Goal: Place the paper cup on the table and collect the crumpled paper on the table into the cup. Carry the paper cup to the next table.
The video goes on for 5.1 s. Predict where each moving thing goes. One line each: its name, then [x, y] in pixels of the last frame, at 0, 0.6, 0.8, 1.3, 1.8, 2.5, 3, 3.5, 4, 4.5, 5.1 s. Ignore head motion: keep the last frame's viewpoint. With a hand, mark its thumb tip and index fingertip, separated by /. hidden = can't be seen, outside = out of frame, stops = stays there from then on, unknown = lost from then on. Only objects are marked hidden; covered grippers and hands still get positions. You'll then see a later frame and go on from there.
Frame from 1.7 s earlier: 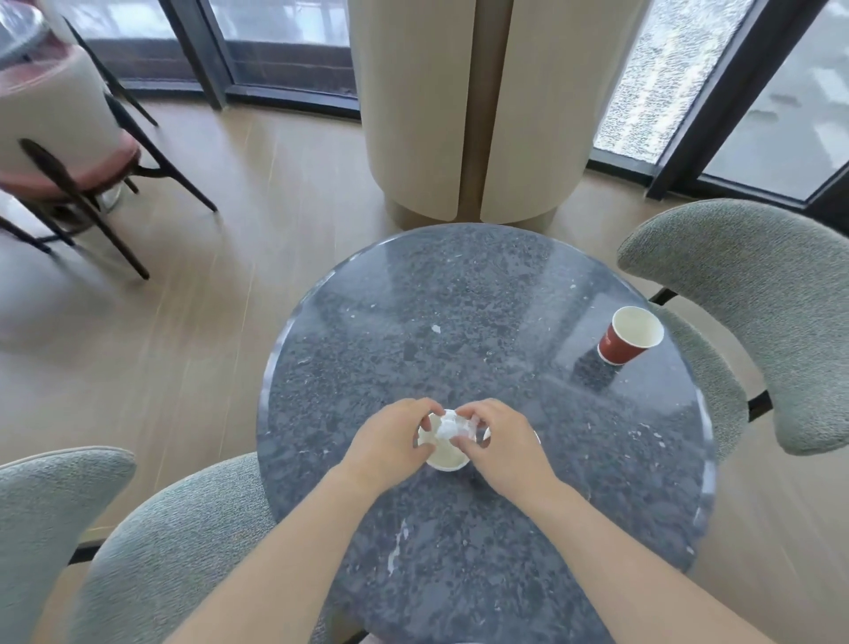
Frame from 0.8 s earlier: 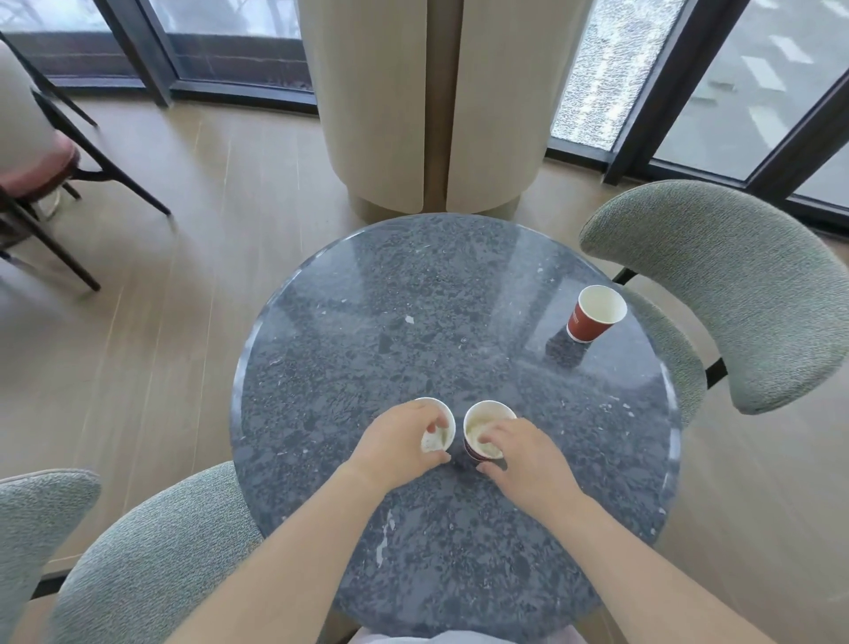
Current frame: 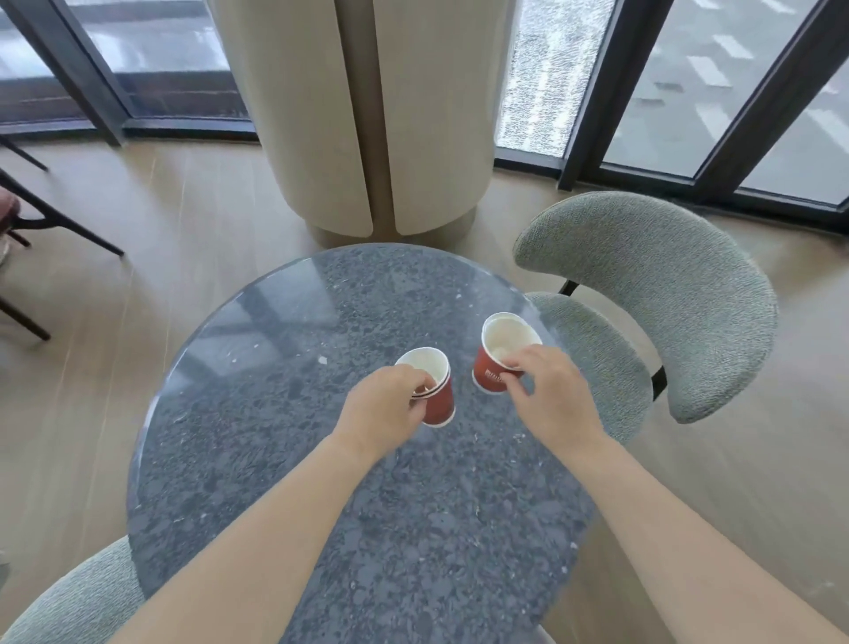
stack of red paper cups: [428, 382] [464, 360] [465, 362] [483, 366] [493, 457] outside hidden hidden hidden hidden hidden
red paper cup: [503, 355] [514, 323] [508, 335] [504, 348] [527, 434] outside outside hidden hidden hidden hidden
red paper cup: [498, 348] [498, 348] [498, 348] [500, 376] [518, 469] outside outside hidden hidden hidden hidden
left hand: [418, 398]/[431, 386] [441, 382]/[441, 375] [441, 385]/[443, 373] [457, 386]/[461, 374] [469, 452]/[483, 444] outside outside unknown
right hand: [510, 380]/[504, 365] [523, 342]/[512, 341] [513, 365]/[507, 357] [510, 367]/[502, 362] [530, 460]/[523, 450] outside outside unknown

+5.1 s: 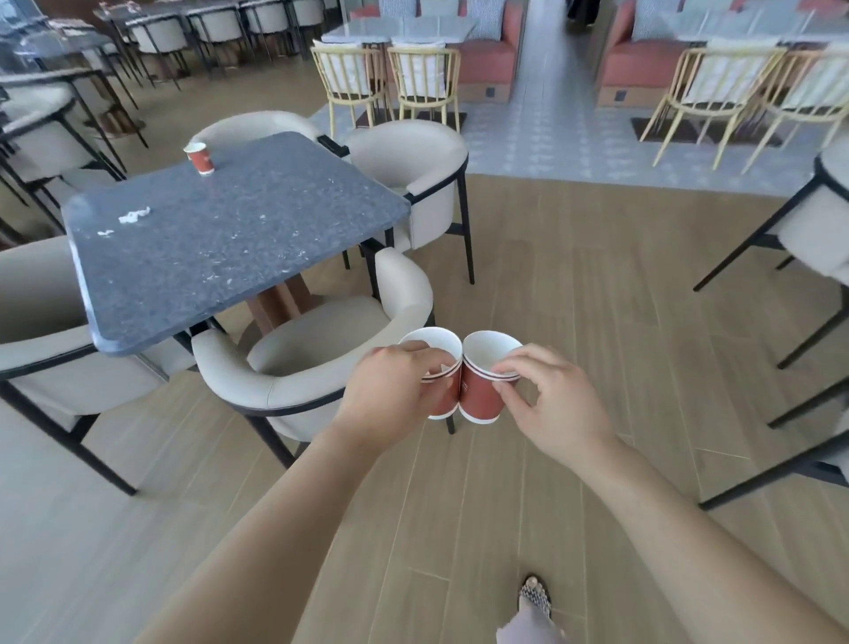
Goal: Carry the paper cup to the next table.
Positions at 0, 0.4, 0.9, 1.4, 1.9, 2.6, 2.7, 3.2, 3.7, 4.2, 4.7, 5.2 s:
stack of red paper cups: [438, 369] [497, 265] [540, 200] [524, 134] [513, 104] [510, 68] [504, 67] [460, 52] [422, 46] [391, 43] [328, 42] [284, 48]
red paper cup: [490, 356] [536, 263] [570, 194] [546, 129] [531, 99] [523, 63] [516, 62] [470, 43] [427, 38] [394, 37] [330, 33] [284, 40]
red paper cup: [480, 398] [527, 291] [566, 214] [544, 144] [529, 111] [525, 73] [518, 71] [473, 51] [432, 45] [399, 42] [337, 39] [292, 44]
left hand: [452, 375]/[451, 371] [504, 268]/[507, 273] [545, 201]/[548, 202] [527, 133]/[527, 135] [516, 103]/[515, 104] [510, 71]/[512, 69] [505, 69]/[506, 67] [460, 54]/[461, 52] [421, 46]/[422, 45] [390, 43]/[390, 43] [328, 42]/[328, 42] [284, 48]/[283, 47]
right hand: [500, 381]/[493, 375] [544, 285]/[543, 283] [578, 206]/[575, 203] [552, 137]/[550, 135] [536, 105]/[534, 104] [529, 69]/[527, 67] [523, 67]/[520, 65] [476, 47]/[474, 45] [432, 41]/[431, 40] [399, 39]/[398, 38] [337, 36]/[336, 35] [291, 42]/[289, 41]

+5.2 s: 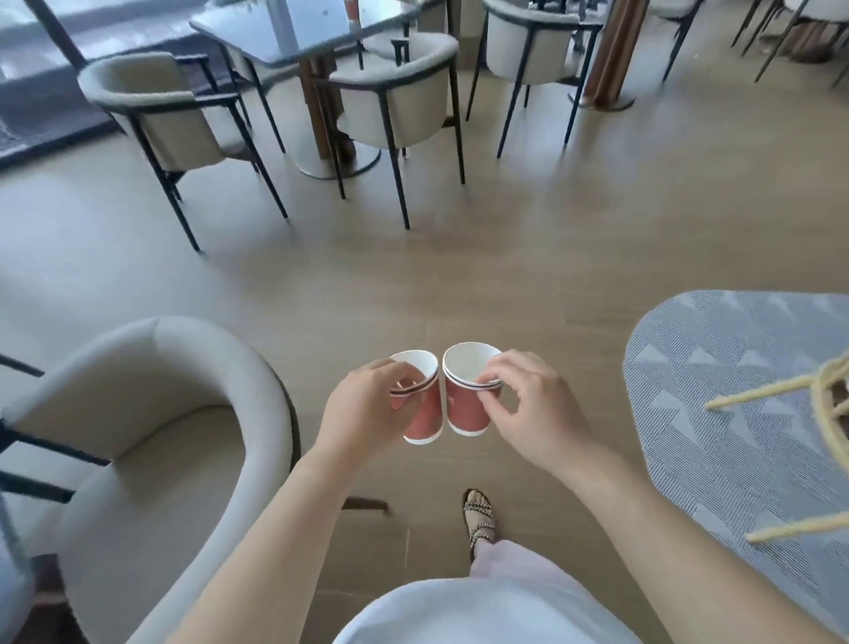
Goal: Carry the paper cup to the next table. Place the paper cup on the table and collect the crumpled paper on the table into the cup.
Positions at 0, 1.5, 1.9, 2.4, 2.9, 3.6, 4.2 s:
stack of red paper cups: [418, 393] [130, 150] [52, 141] outside outside outside outside
red paper cup: [471, 367] [156, 130] [65, 117] outside outside outside outside
red paper cup: [466, 409] [171, 146] [83, 127] outside outside outside hidden
left hand: [414, 392]/[422, 385] [140, 156]/[135, 152] [66, 141]/[63, 138] outside outside outside outside
right hand: [488, 395]/[480, 387] [179, 137]/[169, 135] [92, 120]/[83, 119] outside outside outside outside

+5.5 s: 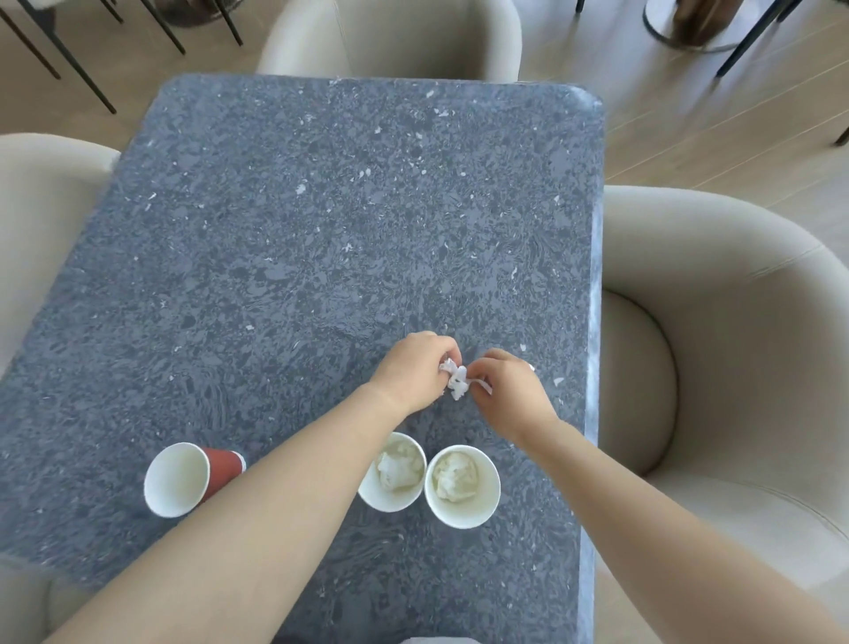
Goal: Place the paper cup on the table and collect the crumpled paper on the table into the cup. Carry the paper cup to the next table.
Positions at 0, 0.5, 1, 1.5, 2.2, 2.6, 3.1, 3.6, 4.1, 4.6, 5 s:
stack of red paper cups: [393, 473] [393, 473] [393, 473] [418, 391] [407, 381] [396, 395] [401, 397] [260, 416] [48, 491] [161, 478] [170, 464]
red paper cup: [463, 486] [463, 486] [463, 486] [463, 486] [463, 486] [463, 486] [451, 468] [336, 437] [207, 450] [237, 475] [234, 470]
crumpled white tissue: [398, 467] [398, 467] [398, 467] [417, 395] [409, 387] [398, 400] hidden hidden hidden hidden hidden
large crumpled white paper: [459, 380] [468, 447] [455, 472] [455, 472] [455, 472] [455, 472] [446, 471] [337, 429] [211, 440] [237, 470] [236, 458]
small twisted paper scrap: [521, 367] [521, 367] [521, 367] [521, 367] [444, 358] hidden hidden hidden hidden hidden hidden
left hand: [444, 368]/[457, 366] [453, 453]/[458, 443] [401, 450]/[425, 426] [392, 369]/[409, 359] [377, 379]/[379, 361] [369, 411]/[387, 390] [379, 422]/[402, 416] [253, 440]/[274, 425] [57, 527]/[65, 514] [158, 504]/[172, 492] [150, 483]/[171, 473]
right hand: [479, 382]/[466, 381] [481, 469]/[471, 455] [482, 482]/[468, 451] [522, 405]/[503, 389] [446, 358]/[430, 357] [438, 419]/[423, 400] [423, 507]/[425, 476] [317, 470]/[328, 455] [210, 487]/[203, 473] [228, 512]/[229, 495] [225, 497]/[218, 476]

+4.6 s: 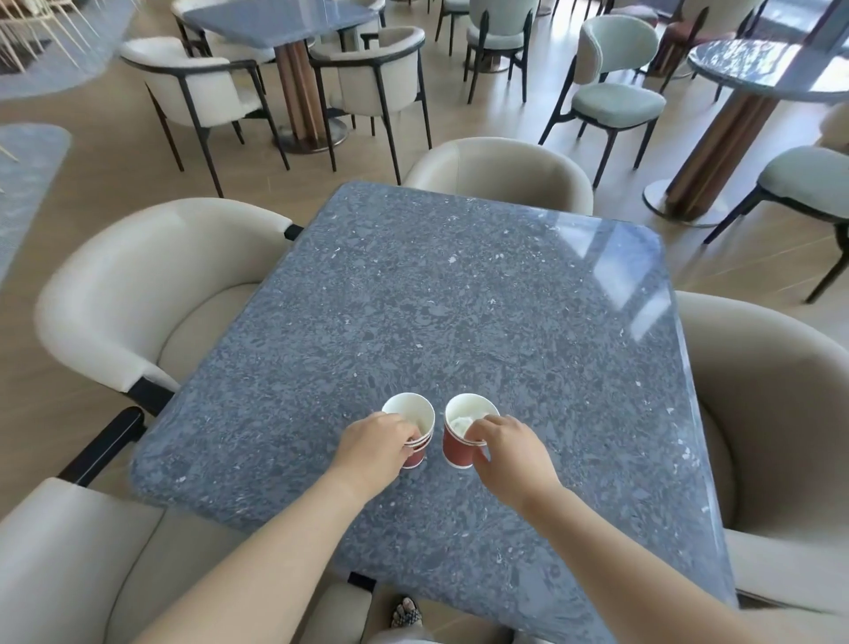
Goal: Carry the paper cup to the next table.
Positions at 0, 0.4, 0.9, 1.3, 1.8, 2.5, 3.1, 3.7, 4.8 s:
stack of red paper cups: [411, 421] [415, 413] [369, 320] [328, 312] [523, 383] hidden hidden hidden hidden
red paper cup: [468, 426] [465, 424] [419, 342] [387, 341] [573, 430] hidden hidden hidden hidden
red paper cup: [414, 454] [416, 448] [377, 359] [339, 356] [513, 428] hidden hidden hidden hidden
left hand: [412, 438]/[413, 436] [403, 423]/[412, 422] [367, 329]/[370, 325] [327, 320]/[334, 314] [518, 390]/[524, 383] unknown
right hand: [476, 444]/[468, 437] [472, 434]/[459, 422] [439, 343]/[417, 338] [406, 335]/[384, 332] [593, 450]/[578, 434] unknown

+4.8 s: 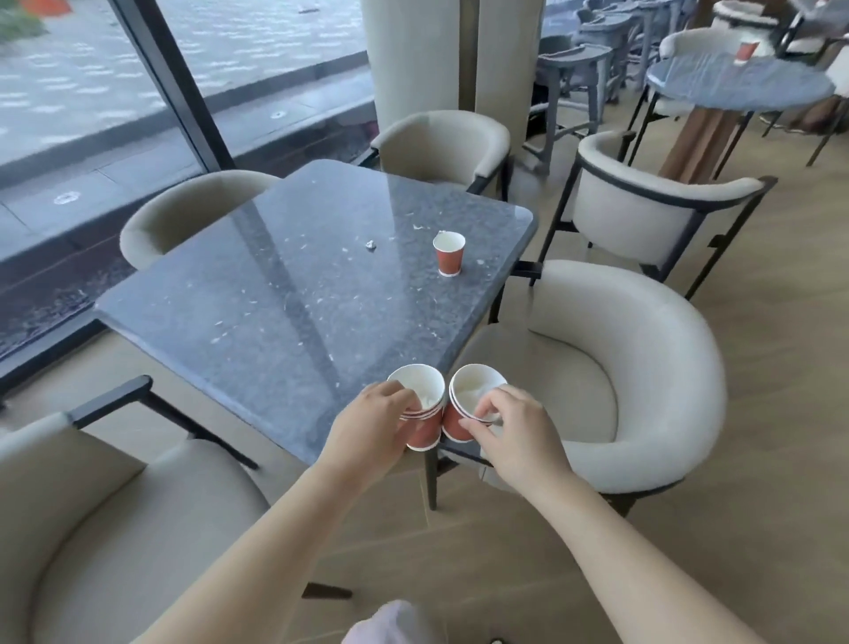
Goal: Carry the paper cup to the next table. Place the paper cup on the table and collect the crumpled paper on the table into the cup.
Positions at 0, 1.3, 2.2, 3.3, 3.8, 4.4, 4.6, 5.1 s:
stack of red paper cups: [419, 397] [374, 261] [372, 256] [372, 256] [372, 256] [372, 256] [372, 256] [379, 230]
red paper cup: [474, 397] [406, 264] [406, 261] [406, 261] [406, 261] [406, 261] [406, 261] [420, 213]
red paper cup: [423, 433] hidden hidden hidden hidden hidden hidden [388, 243]
large crumpled white paper: hidden [405, 271] [407, 270] [407, 270] [407, 270] [407, 270] [407, 270] [424, 218]
small crumpled paper ball: [370, 246] [370, 246] [369, 247] [387, 252] [375, 241] hidden hidden hidden
small white paper scrap: hidden [426, 203] hidden [443, 237] [413, 206] hidden hidden hidden
left hand: [410, 416]/[416, 408] [382, 270]/[379, 265] [373, 234]/[372, 231] [391, 240]/[391, 238] [377, 229]/[380, 224] [388, 263]/[391, 254] [387, 271]/[389, 253] [374, 240]/[384, 217]
right hand: [463, 421]/[481, 423] [402, 271]/[405, 267] [407, 219]/[407, 217] [443, 240]/[438, 236] [418, 208]/[412, 206] [433, 249]/[424, 246] [427, 262]/[415, 257] [425, 223]/[425, 220]

